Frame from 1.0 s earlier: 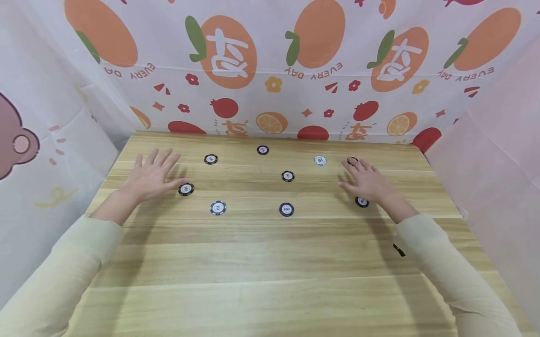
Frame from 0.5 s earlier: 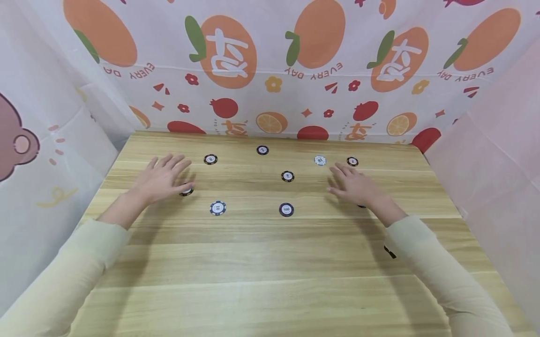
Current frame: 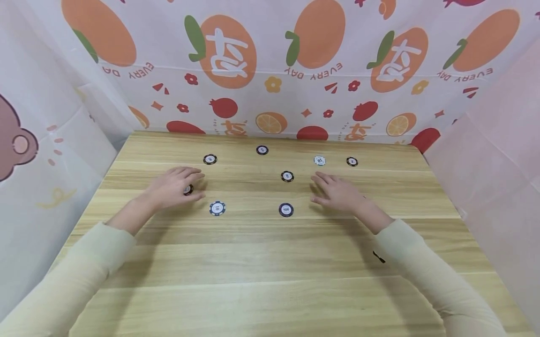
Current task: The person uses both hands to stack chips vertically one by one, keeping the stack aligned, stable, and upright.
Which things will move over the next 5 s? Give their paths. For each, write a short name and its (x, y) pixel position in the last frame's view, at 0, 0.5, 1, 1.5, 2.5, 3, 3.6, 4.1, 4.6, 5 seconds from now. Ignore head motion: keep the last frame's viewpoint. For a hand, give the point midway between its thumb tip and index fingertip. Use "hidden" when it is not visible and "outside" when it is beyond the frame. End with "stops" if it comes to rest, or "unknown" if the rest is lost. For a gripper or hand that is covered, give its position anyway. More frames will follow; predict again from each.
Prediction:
blue and white poker chip: (218, 208) (218, 208) (218, 207) (218, 208) (219, 208) (222, 206) (227, 208) (242, 209) (259, 210) (270, 207)
purple poker chip: (286, 210) (286, 210) (286, 210) (286, 209) (287, 209) (289, 208) (290, 208) (294, 207) (298, 206) (301, 205)
left hand: (188, 186) (199, 199) (204, 207) (206, 208) (207, 211) (209, 210) (215, 212) (230, 213) (246, 214) (258, 211)
right hand: (298, 188) (277, 202) (269, 209) (268, 212) (270, 211) (271, 211) (271, 212) (275, 211) (278, 211) (282, 209)

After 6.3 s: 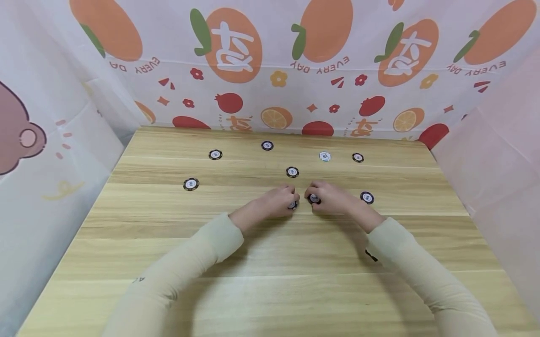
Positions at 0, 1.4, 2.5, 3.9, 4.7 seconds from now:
purple poker chip: (314, 198) (314, 198) (293, 200) stops
left hand: (279, 207) (280, 204) (268, 204) (276, 204) (278, 204)
right hand: (295, 202) (295, 202) (274, 203) (292, 196) (345, 190)

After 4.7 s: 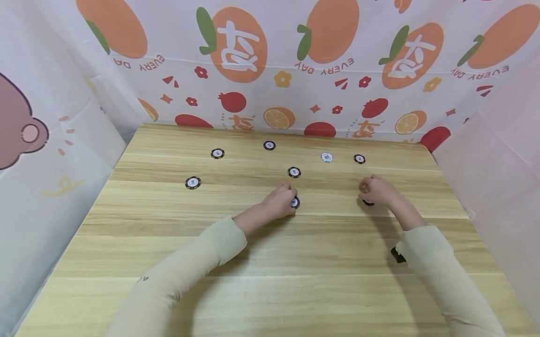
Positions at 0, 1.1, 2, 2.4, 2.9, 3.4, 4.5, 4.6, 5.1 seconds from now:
purple poker chip: (368, 199) (365, 199) (364, 197) (361, 197) (351, 197) (333, 196) (304, 200) (303, 200) (300, 199)
right hand: (346, 191) (349, 200) (346, 201) (343, 201) (333, 201) (315, 202) (287, 203) stops

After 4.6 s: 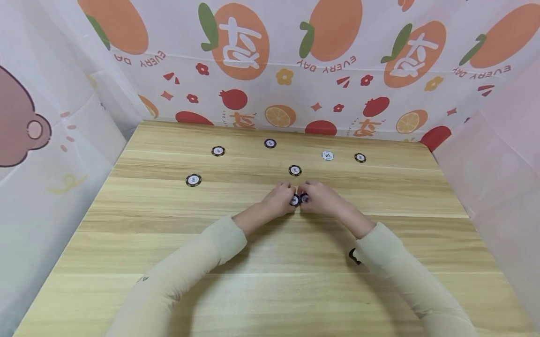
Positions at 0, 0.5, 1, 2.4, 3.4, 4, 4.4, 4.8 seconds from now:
purple poker chip: (305, 198) (301, 198) (295, 197) stops

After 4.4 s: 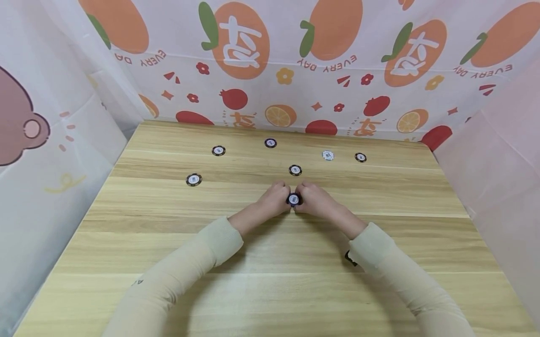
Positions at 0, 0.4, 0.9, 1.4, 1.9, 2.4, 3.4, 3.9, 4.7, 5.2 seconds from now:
black poker chip: (295, 169) (295, 169) (295, 169) (295, 169) (294, 169) (293, 169) (295, 171) (296, 173) (297, 177) (300, 182)
right hand: (282, 202) (285, 199) (285, 172) (277, 170) (277, 170) (276, 171) (277, 174) (278, 176) (278, 181) (282, 186)

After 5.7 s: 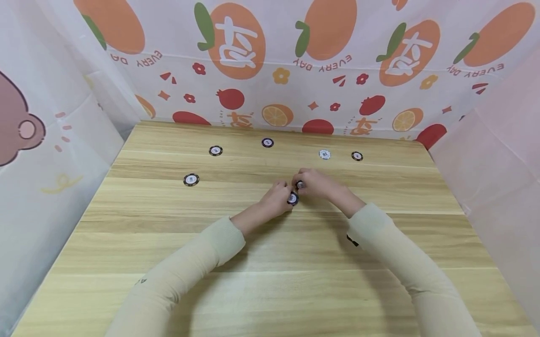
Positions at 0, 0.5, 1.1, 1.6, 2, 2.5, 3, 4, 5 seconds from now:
black poker chip: (300, 184) (299, 187) (295, 193) (289, 195) stops
left hand: (277, 200) (274, 201) (273, 201) (268, 202) (268, 201) (268, 202) (272, 203) (272, 202) (250, 194)
right hand: (282, 188) (280, 192) (276, 197) (271, 198) (271, 198) (272, 198) (282, 200) (279, 199) (274, 201)

